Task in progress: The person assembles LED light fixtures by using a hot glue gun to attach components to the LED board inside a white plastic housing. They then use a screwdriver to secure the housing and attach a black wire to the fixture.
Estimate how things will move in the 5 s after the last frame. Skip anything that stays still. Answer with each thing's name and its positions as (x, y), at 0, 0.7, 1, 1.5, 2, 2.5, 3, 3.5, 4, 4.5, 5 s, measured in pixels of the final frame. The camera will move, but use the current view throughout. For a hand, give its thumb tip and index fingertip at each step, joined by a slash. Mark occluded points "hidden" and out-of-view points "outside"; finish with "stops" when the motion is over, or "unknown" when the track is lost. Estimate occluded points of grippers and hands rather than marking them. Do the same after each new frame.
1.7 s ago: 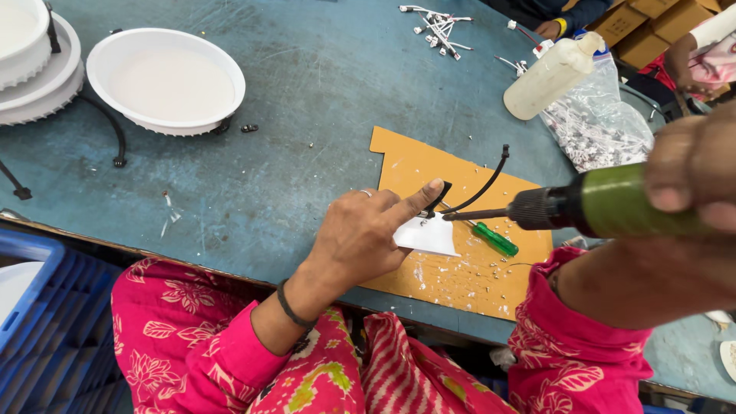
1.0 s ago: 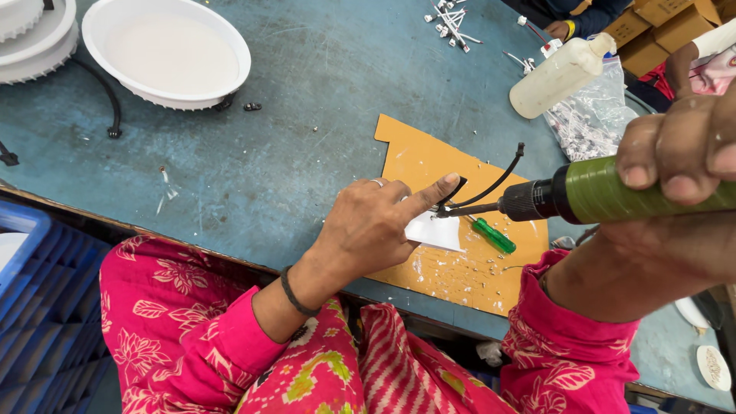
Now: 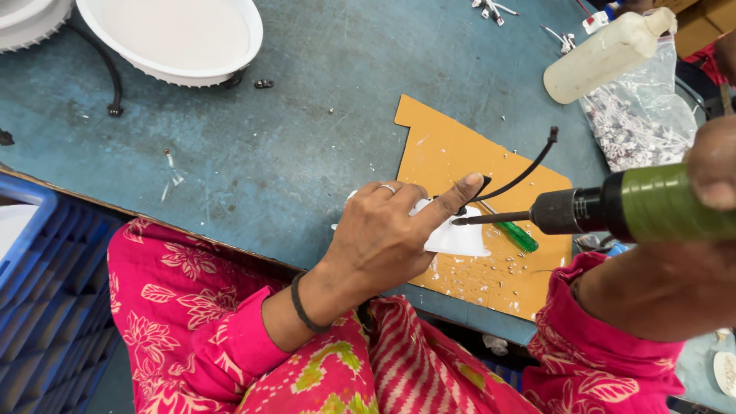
white round LED light housing with black wire: (443, 232) (406, 175) (434, 222) (436, 258) (422, 268) (427, 277) (432, 269) (451, 258) (455, 258) (454, 249) (456, 243)
olive green electric screwdriver: (650, 205) (662, 144) (669, 169) (669, 169) (669, 169) (669, 169) (669, 169) (669, 169) (669, 169) (669, 169) (729, 103)
left hand: (421, 230)/(475, 175) (350, 174)/(334, 139) (414, 245)/(384, 172) (416, 259)/(443, 206) (379, 276)/(437, 219) (385, 278)/(451, 237) (387, 275)/(457, 227) (424, 265)/(493, 212) (428, 257)/(500, 208) (426, 252)/(499, 194) (435, 241)/(490, 189)
right hand: outside (552, 241)/(638, 213) (460, 231)/(494, 198) (440, 278)/(466, 228) (459, 245)/(456, 230) (531, 253)/(531, 242) (525, 221)/(525, 217) (495, 268)/(502, 266) (467, 248)/(471, 244) (471, 244)/(480, 226) outside

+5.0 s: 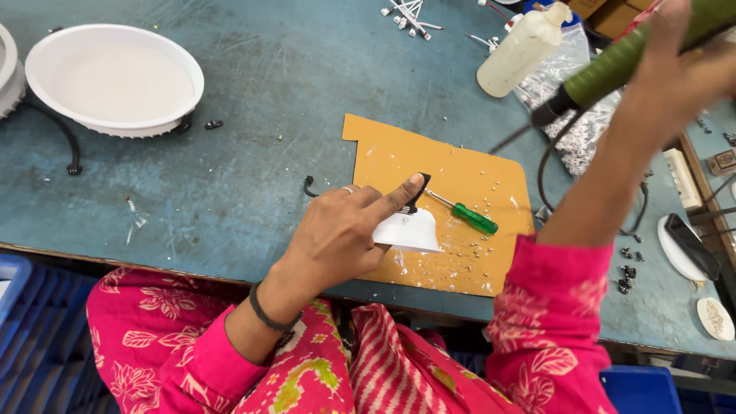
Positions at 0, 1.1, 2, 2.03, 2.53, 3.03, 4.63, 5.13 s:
white round LED light housing with black wire: (403, 231) (398, 223) (405, 237) (404, 238) (406, 240) (351, 288) outside outside
white round LED light housing with black wire: (115, 79) (115, 79) (115, 79) (115, 79) (115, 79) (115, 79) (115, 79) (154, 76)
olive green electric screwdriver: (609, 71) (615, 50) (559, 196) (558, 196) (534, 206) hidden hidden hidden
left hand: (387, 235)/(419, 177) (387, 228)/(413, 168) (380, 240)/(421, 185) (380, 240)/(422, 184) (380, 245)/(418, 184) (321, 302)/(332, 281) outside (124, 36)/(125, 91)
right hand: (649, 22)/(704, 11) (705, 15)/outside (696, 188)/(666, 203) (693, 189)/(666, 203) (642, 208)/(645, 229) unknown

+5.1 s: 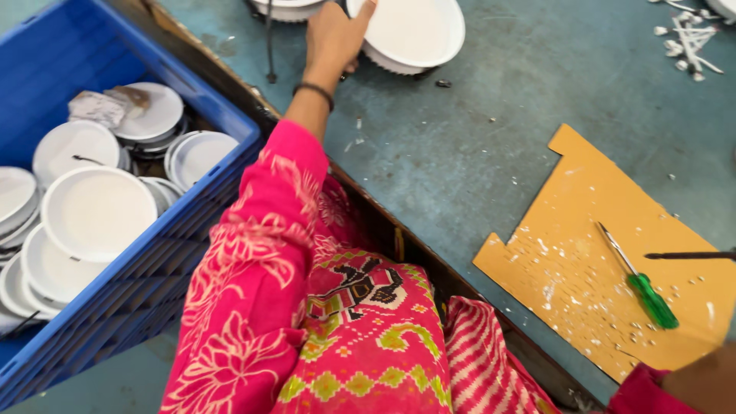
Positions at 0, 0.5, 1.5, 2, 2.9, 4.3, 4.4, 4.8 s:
white round LED light housing with black wire: (407, 28) (548, 89) (660, 268) (633, 269) (641, 271) (623, 265) (622, 264) (639, 260)
left hand: outside/(357, 30) (468, 79)/(470, 76) (583, 253)/(628, 207) (578, 262)/(664, 231) (577, 262)/(668, 238) (576, 265)/(685, 248) (576, 265)/(684, 248) (603, 259)/(695, 228)

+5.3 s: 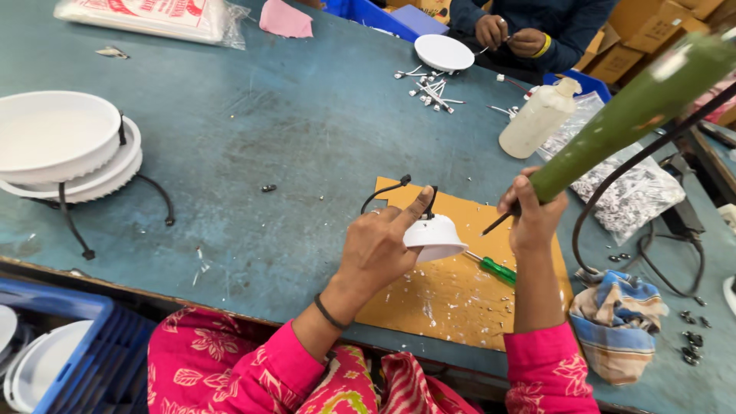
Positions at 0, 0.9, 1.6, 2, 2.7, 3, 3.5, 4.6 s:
white round LED light housing with black wire: (423, 237) (365, 237) (352, 252) (365, 248) (327, 266) (415, 265) (413, 301) (392, 320)
olive green electric screwdriver: (604, 132) (565, 148) (565, 148) (565, 148) (565, 148) (565, 148) (565, 148) (568, 278)
small green-handled screwdriver: (484, 263) (484, 263) (479, 263) (487, 257) (445, 266) stops
left hand: (423, 237)/(431, 184) (351, 227)/(327, 201) (352, 224)/(335, 196) (366, 238)/(356, 193) (299, 250)/(281, 210) (383, 284)/(373, 235) (396, 305)/(422, 254) (423, 348)/(453, 326)
right hand: (521, 176)/(524, 173) (409, 245)/(406, 229) (480, 276)/(486, 259) (480, 267)/(488, 255) (434, 272)/(442, 252) (449, 264)/(455, 245) (431, 291)/(432, 267) (631, 336)/(610, 298)

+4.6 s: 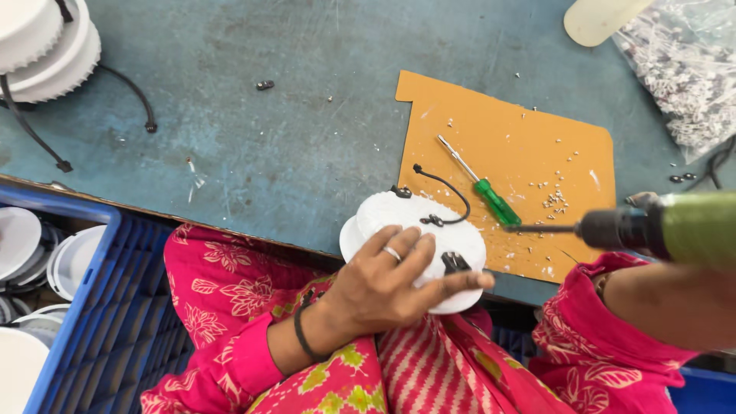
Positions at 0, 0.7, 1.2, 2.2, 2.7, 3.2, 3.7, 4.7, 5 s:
white round LED light housing with black wire: (414, 247) (431, 228) (429, 226) (451, 201) (361, 164) (342, 170) (357, 172) (369, 174) (369, 176)
olive green electric screwdriver: (684, 228) (689, 275) (680, 261) hidden hidden (702, 160) stops
small green-handled screwdriver: (480, 184) (480, 184) (480, 184) (480, 184) (459, 172) (436, 184) (434, 160) (429, 157) (444, 148)
left hand: (446, 277)/(487, 261) (431, 230)/(488, 183) (430, 227)/(493, 183) (431, 203)/(478, 146) (334, 128)/(326, 65) (331, 120)/(324, 90) (358, 124)/(355, 91) (367, 107)/(364, 94) (369, 124)/(368, 102)
right hand: outside/(720, 250) outside outside (517, 173)/(516, 172) (464, 183)/(473, 166) (451, 211)/(440, 176) (454, 185)/(432, 150) (451, 187)/(431, 148) (470, 169)/(440, 138)

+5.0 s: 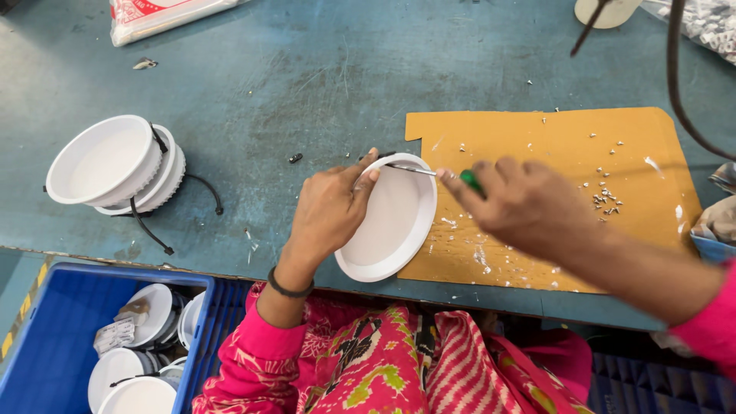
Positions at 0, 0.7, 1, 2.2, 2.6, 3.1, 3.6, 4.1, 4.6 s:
white round LED light housing with black wire: (386, 217) (390, 216) (394, 219) (404, 220) (402, 223) (400, 231) (393, 229) (370, 218) (358, 227)
small green-handled screwdriver: (454, 176) (444, 185) (459, 183) (464, 171) (478, 203) (468, 245) (450, 236) (439, 243) (427, 285)
left hand: (375, 172)/(373, 153) (373, 164)/(373, 150) (383, 178)/(379, 156) (394, 176)/(393, 157) (386, 178)/(386, 160) (377, 216)/(374, 176) (380, 228)/(380, 196) (346, 217)/(342, 189) (320, 240)/(311, 212)
right hand: (482, 191)/(444, 168) (471, 211)/(442, 180) (490, 205)/(457, 179) (496, 191)/(460, 170) (515, 227)/(473, 193) (506, 270)/(479, 239) (487, 246)/(471, 239) (461, 258)/(440, 238) (431, 276)/(415, 284)

